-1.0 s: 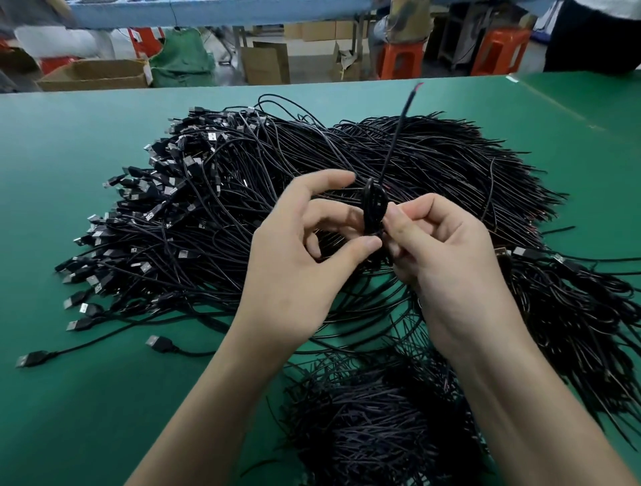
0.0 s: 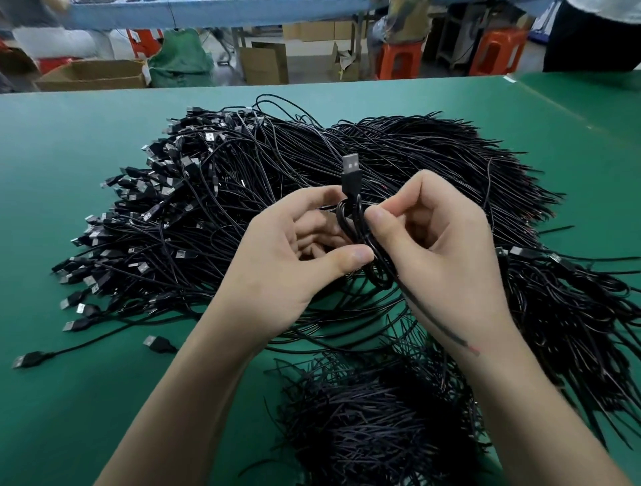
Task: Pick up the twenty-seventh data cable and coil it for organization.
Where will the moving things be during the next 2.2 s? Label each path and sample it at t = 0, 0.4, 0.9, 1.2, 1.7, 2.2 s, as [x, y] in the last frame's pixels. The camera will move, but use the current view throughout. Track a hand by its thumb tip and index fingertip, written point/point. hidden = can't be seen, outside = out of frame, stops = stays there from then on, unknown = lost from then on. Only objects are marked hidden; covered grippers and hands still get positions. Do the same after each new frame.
coiled black USB cable: [365, 238] [365, 230] [380, 240] [370, 250] [373, 217] [378, 256]
left hand: [369, 254]/[353, 196] [364, 252]/[367, 213] [357, 236]/[384, 230] [371, 245]/[363, 245] [373, 245]/[367, 196] [353, 241]/[375, 231]
right hand: [370, 208]/[385, 227] [369, 219]/[381, 234] [390, 200]/[395, 218] [370, 210]/[382, 229] [380, 206]/[386, 224] [365, 234]/[375, 242]

